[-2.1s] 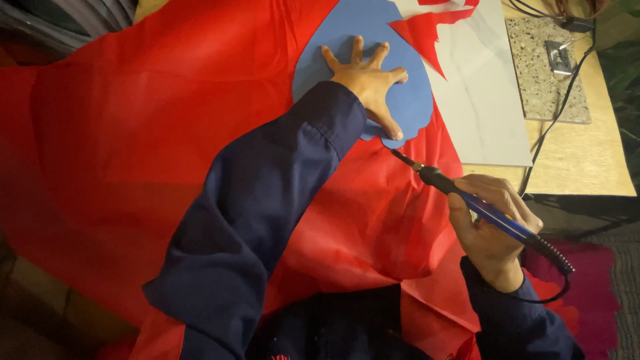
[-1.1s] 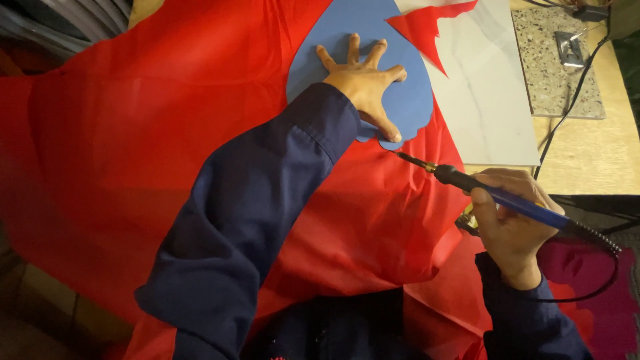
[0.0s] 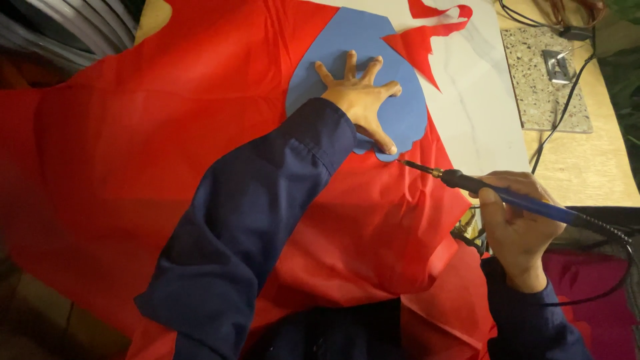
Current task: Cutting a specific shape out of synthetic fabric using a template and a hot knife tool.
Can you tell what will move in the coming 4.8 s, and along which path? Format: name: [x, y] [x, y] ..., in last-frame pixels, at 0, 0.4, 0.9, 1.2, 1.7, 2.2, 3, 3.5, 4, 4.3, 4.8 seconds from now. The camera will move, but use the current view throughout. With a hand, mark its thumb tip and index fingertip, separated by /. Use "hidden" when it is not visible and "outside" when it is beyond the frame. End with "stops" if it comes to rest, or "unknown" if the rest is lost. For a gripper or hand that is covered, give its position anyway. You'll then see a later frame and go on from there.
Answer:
blue and black corded hot knife: [503, 195] [504, 195] [499, 200] [494, 202] [484, 211] [478, 212] [446, 209] [463, 212] [484, 199] [492, 197] [500, 195]
left hand: [391, 159]/[397, 95] [392, 159]/[396, 93] [392, 159]/[396, 94] [392, 159]/[396, 94] [391, 159]/[395, 95] [389, 158]/[397, 93] [386, 147]/[397, 95] [385, 148]/[395, 98] [388, 155]/[395, 95] stops
right hand: [486, 185]/[491, 182] [486, 184]/[490, 181] [480, 190]/[488, 184] [474, 191]/[484, 186] [466, 192]/[471, 193] [455, 200]/[463, 195] [419, 193]/[430, 188] [445, 193]/[448, 194] [465, 191]/[471, 185] [473, 189]/[477, 184] [483, 185]/[487, 182]

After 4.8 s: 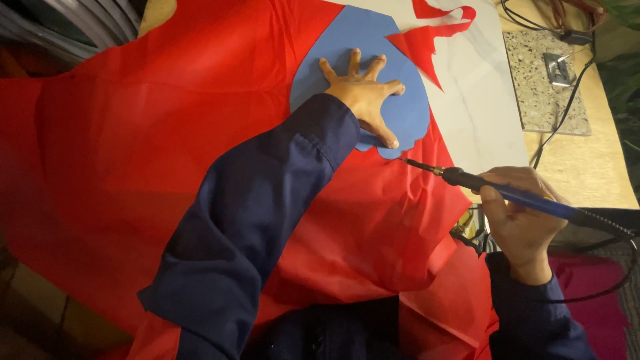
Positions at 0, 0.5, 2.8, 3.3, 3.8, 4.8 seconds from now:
blue and black corded hot knife: [504, 192] [544, 203] hidden outside [506, 231] [445, 213]
left hand: [392, 153]/[399, 93] [395, 154]/[401, 91] [394, 129]/[400, 86] stops
right hand: [487, 182]/[491, 180] [530, 196]/[543, 193] unknown

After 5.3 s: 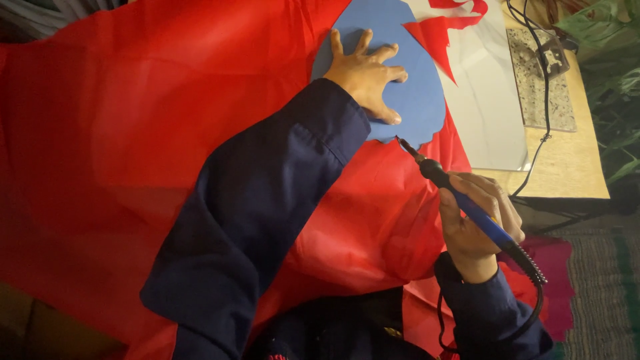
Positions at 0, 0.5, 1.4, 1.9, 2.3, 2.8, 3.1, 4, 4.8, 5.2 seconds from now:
left hand: [398, 124]/[402, 82] [396, 128]/[403, 80] [394, 130]/[403, 81] [391, 137]/[403, 79] [390, 137]/[401, 82] [389, 137]/[399, 86] stops
right hand: [441, 191]/[455, 179] [441, 191]/[452, 182] [436, 194]/[449, 185] [452, 191]/[464, 181] [446, 190]/[457, 181] [443, 195]/[454, 183] [441, 193]/[453, 184] [437, 197]/[448, 189] [432, 194]/[443, 185] [429, 193]/[442, 182]

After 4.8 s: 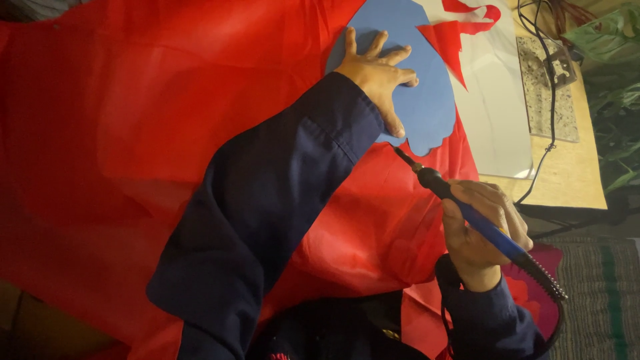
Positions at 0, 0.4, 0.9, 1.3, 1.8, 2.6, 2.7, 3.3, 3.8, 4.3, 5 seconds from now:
blue and black corded hot knife: [471, 215] [471, 212] [483, 204] [488, 205] [495, 205] [490, 205] [488, 205] [481, 203] [477, 204] [474, 204] [490, 206]
right hand: [448, 200]/[457, 191] [445, 198]/[456, 187] [460, 194]/[469, 181] [466, 196]/[472, 184] [472, 194]/[478, 182] [466, 196]/[473, 184] [466, 196]/[472, 184] [459, 193]/[468, 182] [457, 194]/[464, 183] [453, 196]/[461, 184] [472, 198]/[473, 183]

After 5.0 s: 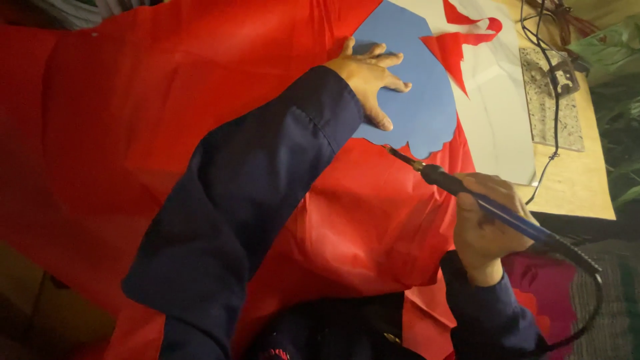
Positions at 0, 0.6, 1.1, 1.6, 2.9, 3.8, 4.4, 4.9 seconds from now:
blue and black corded hot knife: [483, 203] [457, 190] [462, 183] [468, 183] [484, 176] [498, 172] [468, 178] [467, 178]
right hand: [464, 194]/[467, 181] [433, 180]/[443, 168] [438, 174]/[444, 164] [446, 172]/[449, 164] [465, 166]/[465, 161] [480, 164]/[478, 160] [450, 173]/[449, 162] [450, 171]/[451, 160]

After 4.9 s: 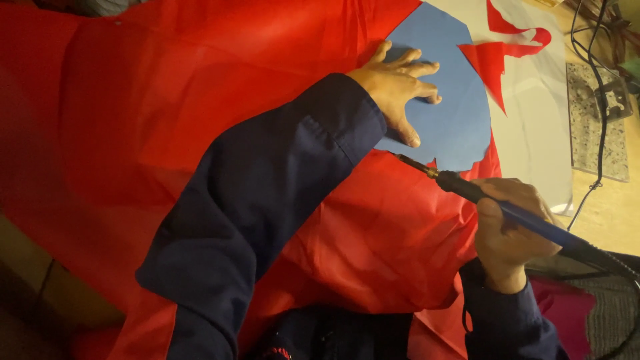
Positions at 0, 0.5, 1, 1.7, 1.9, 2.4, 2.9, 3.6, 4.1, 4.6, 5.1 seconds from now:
blue and black corded hot knife: [504, 208] [521, 216] [536, 235] [477, 213] [478, 212] [478, 206] [496, 196] [509, 188] [509, 198] [487, 204] [482, 203]
left hand: [415, 150]/[436, 102] [417, 150]/[436, 103] [417, 136]/[437, 102] [416, 139]/[437, 89] stops
right hand: [486, 199]/[486, 185] [508, 202]/[502, 193] [522, 228]/[523, 213] [453, 202]/[455, 188] [455, 201]/[459, 186] [459, 195]/[461, 180] [476, 185]/[472, 175] [493, 178]/[484, 170] [487, 186]/[489, 179] [470, 190]/[473, 180] [461, 194]/[463, 179]

